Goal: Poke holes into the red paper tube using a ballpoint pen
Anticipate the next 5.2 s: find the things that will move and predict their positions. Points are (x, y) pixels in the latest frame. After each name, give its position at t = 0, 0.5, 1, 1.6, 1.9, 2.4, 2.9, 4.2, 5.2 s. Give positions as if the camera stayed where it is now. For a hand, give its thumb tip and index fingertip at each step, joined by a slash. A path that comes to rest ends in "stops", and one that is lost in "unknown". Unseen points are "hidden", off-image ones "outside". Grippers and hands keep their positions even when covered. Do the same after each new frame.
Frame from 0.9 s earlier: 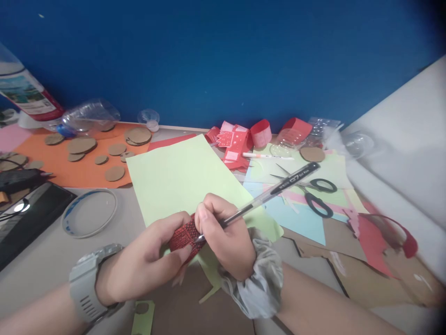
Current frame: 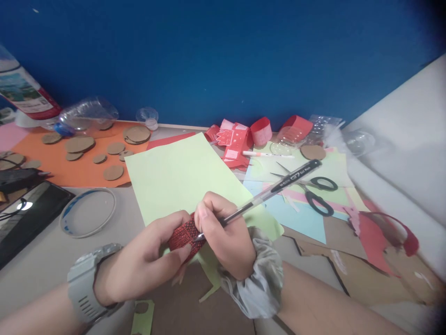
red paper tube with black pattern: (185, 235) (184, 236) (185, 235) (185, 235) (185, 235) (185, 236) (185, 235) (185, 235) (185, 222)
black and clear ballpoint pen: (257, 200) (255, 199) (255, 195) (256, 197) (256, 196) (255, 196) (255, 195) (258, 197) (307, 238)
left hand: (198, 245)/(188, 252) (198, 248)/(188, 253) (197, 248)/(189, 252) (197, 244)/(188, 253) (197, 243)/(188, 252) (198, 245)/(189, 252) (197, 247)/(189, 250) (198, 249)/(189, 252) (187, 236)/(190, 240)
right hand: (195, 207)/(214, 226) (191, 211)/(211, 228) (191, 211)/(209, 228) (192, 211)/(210, 228) (192, 210)/(210, 228) (192, 209)/(213, 226) (192, 210)/(212, 227) (192, 208)/(211, 227) (230, 204)/(225, 236)

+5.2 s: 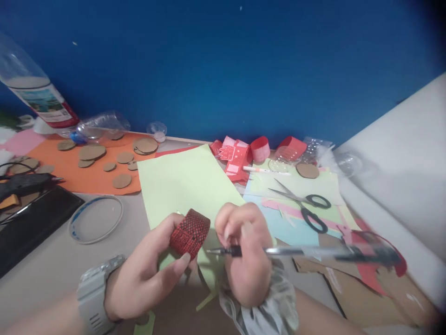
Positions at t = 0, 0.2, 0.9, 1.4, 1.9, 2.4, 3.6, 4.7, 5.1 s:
red paper tube with black pattern: (190, 233) (180, 224) (190, 233) (194, 243) (193, 246) stops
black and clear ballpoint pen: (300, 252) (296, 247) (283, 228) (275, 218) (280, 214) (275, 213) (273, 209) (260, 210) (259, 213)
left hand: (193, 246)/(194, 251) (184, 240)/(190, 236) (190, 242)/(193, 248) (198, 248)/(193, 260) (196, 259)/(191, 269) (197, 253)/(190, 269) (198, 250)/(193, 271) (197, 252)/(192, 268) (195, 255)/(193, 265)

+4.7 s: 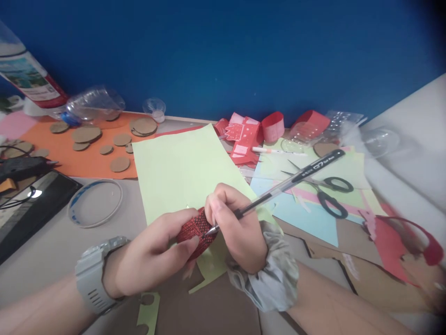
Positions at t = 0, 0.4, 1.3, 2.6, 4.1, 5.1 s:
black and clear ballpoint pen: (275, 192) (274, 196) (284, 197) (286, 197) (298, 201) (298, 204)

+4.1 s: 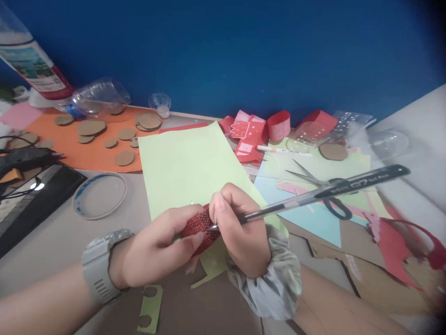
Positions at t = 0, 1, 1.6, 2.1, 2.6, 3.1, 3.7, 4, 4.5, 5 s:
black and clear ballpoint pen: (307, 199) (307, 202) (308, 200) (306, 200) (309, 197) (298, 196) (327, 210) (307, 200) (298, 196) (302, 195)
right hand: (210, 197)/(226, 222) (209, 198)/(226, 222) (212, 196)/(227, 222) (211, 197)/(226, 221) (212, 196)/(226, 221) (217, 191)/(228, 219) (220, 195)/(233, 224) (217, 193)/(230, 221) stops

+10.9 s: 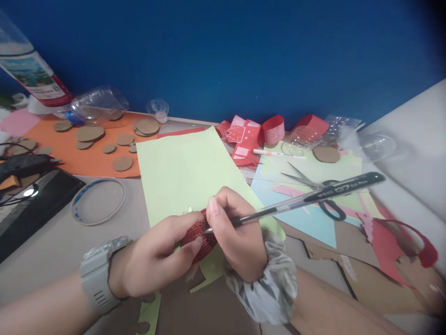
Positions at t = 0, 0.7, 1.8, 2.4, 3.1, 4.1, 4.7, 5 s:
black and clear ballpoint pen: (293, 204) (297, 208) (306, 213) (308, 215) (301, 210) (302, 211) (325, 221) (318, 219)
left hand: (207, 241)/(195, 256) (204, 231)/(197, 259) (205, 230)/(196, 257) (204, 231)/(197, 259) (205, 230)/(196, 259) (205, 229)/(199, 259) (205, 232)/(196, 261) (206, 233)/(196, 261)
right hand: (207, 201)/(221, 224) (210, 200)/(223, 224) (210, 199)/(223, 227) (210, 199)/(222, 226) (216, 196)/(225, 224) (212, 198)/(223, 224) stops

